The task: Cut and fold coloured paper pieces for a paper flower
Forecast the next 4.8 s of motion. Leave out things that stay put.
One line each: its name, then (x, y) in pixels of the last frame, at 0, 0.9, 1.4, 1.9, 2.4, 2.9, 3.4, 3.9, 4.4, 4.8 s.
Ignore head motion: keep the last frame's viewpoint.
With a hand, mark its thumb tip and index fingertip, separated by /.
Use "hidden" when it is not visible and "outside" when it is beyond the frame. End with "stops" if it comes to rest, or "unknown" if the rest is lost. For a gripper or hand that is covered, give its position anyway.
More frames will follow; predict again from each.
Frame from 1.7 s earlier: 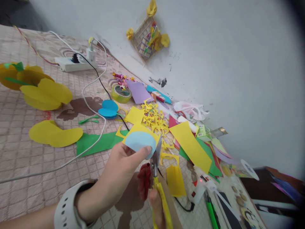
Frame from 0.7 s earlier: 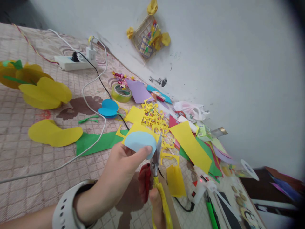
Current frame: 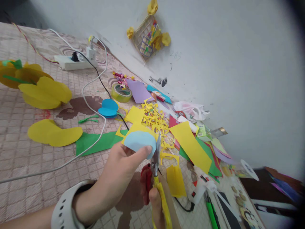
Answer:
scissors with red and yellow handles: (155, 176) hidden hidden (161, 178) (161, 178) (161, 177) (164, 177) (164, 178) (165, 178) (167, 179)
light blue paper template: (141, 142) (139, 140) (143, 142) (143, 142) (143, 143) (143, 142) (145, 143) (145, 145) stops
folded yellow paper petal: (142, 128) (141, 126) (145, 128) (145, 129) (145, 129) (145, 128) (148, 129) (148, 131) stops
left hand: (152, 145)/(153, 148) (150, 142)/(151, 147) (154, 147)/(153, 153) (155, 148)/(148, 156) (155, 148)/(147, 156) (155, 148)/(149, 155) (155, 152)/(151, 154) (155, 154)/(153, 156) (155, 155)/(150, 155) (154, 157)/(149, 158)

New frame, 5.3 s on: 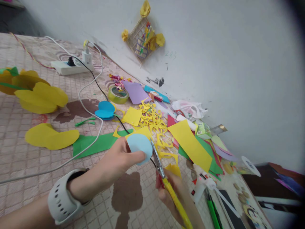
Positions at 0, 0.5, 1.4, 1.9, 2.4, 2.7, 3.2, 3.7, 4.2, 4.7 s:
scissors with red and yellow handles: (163, 178) (165, 179) (169, 180) (181, 179) (181, 175) (181, 173) (167, 177) (155, 180) (157, 181) (158, 180)
light blue paper template: (141, 146) (141, 146) (139, 142) (152, 179) (154, 179) (152, 178) (137, 137) (138, 142) (142, 152) (142, 152)
folded yellow paper petal: (143, 131) (144, 132) (144, 130) (160, 171) (164, 172) (162, 171) (146, 133) (147, 131) (149, 140) (148, 139)
left hand: (147, 155)/(145, 155) (147, 156)/(147, 153) (147, 151)/(145, 151) (150, 192)/(151, 193) (166, 189)/(160, 191) (164, 185)/(158, 188) (147, 135)/(145, 136) (147, 139)/(145, 140) (152, 149)/(149, 152) (152, 148)/(149, 150)
right hand: (157, 191)/(159, 190) (158, 193)/(162, 190) (167, 201)/(164, 188) (158, 186)/(162, 174) unknown

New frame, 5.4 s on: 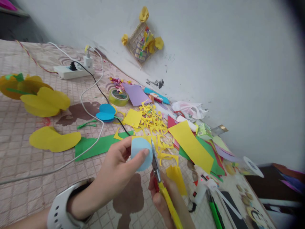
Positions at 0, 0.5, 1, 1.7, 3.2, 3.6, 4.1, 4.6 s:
scissors with red and yellow handles: (160, 181) (160, 181) (162, 181) (163, 183) (164, 183) (166, 183) (168, 183) (223, 190)
light blue paper template: (142, 153) (142, 152) (141, 153) (145, 159) (143, 160) (143, 161) (145, 161) (156, 169)
folded yellow paper petal: (147, 139) (147, 139) (146, 139) (148, 144) (145, 144) (145, 144) (145, 144) (161, 153)
left hand: (151, 150)/(147, 153) (152, 150)/(147, 153) (152, 150)/(148, 154) (156, 159)/(150, 164) (155, 161)/(151, 165) (155, 161)/(150, 165) (158, 161)/(152, 164) (165, 170)/(158, 175)
right hand: (140, 192)/(144, 190) (153, 193)/(150, 192) (154, 193)/(157, 193) (165, 199)/(151, 190) (161, 193)/(157, 194) (158, 195)/(161, 195) (165, 203)/(165, 195) (197, 195)/(194, 188)

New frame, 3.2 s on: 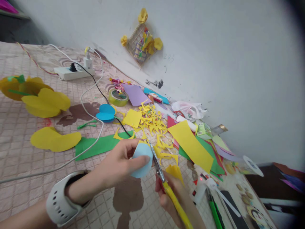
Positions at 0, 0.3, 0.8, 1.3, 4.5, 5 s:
scissors with red and yellow handles: (163, 181) (164, 181) (167, 181) (221, 188) (202, 177) (198, 177)
light blue paper template: (142, 159) (142, 160) (144, 160) (155, 167) (195, 140) (194, 140)
folded yellow paper petal: (144, 143) (143, 143) (144, 143) (159, 152) (200, 126) (199, 126)
left hand: (154, 160)/(149, 164) (154, 160)/(149, 164) (156, 160)/(151, 163) (164, 169)/(157, 174) (210, 136)/(198, 145) (207, 134)/(195, 144)
right hand: (159, 191)/(156, 193) (157, 193)/(160, 194) (163, 200)/(164, 193) (195, 193)/(193, 187) (216, 198)/(180, 182) (202, 191)/(180, 185)

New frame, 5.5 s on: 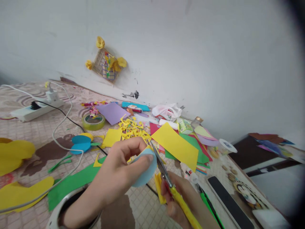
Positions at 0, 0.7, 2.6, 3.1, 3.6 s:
scissors with red and yellow handles: (171, 186) (177, 187) (180, 188) (181, 174) (181, 160)
light blue paper template: (145, 167) (147, 173) (145, 176) (143, 171) (153, 183)
left hand: (156, 154)/(144, 165) (162, 160)/(148, 170) (160, 165)/(148, 168) (159, 159)/(145, 167) (163, 172)/(154, 182)
right hand: (168, 198)/(165, 197) (174, 210)/(170, 199) (172, 208)/(178, 200) unknown

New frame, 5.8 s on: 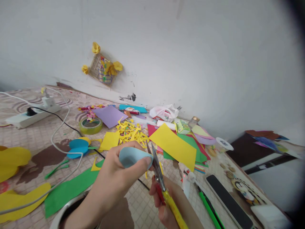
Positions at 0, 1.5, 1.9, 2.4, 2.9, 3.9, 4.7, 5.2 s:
scissors with red and yellow handles: hidden (182, 169) (151, 172) (169, 183) (210, 180) (206, 191) (144, 208) (141, 219)
light blue paper template: (135, 157) (147, 165) (130, 182) (149, 190) (184, 171) (179, 187) (136, 220) outside
folded yellow paper petal: hidden (137, 158) (120, 180) (69, 195) outside stops
creased yellow paper rectangle: (159, 192) (159, 192) (159, 192) (159, 192) (159, 192) hidden (121, 140) (144, 173)
left hand: (150, 157)/(145, 166) (160, 172)/(152, 177) (135, 188)/(130, 191) unknown

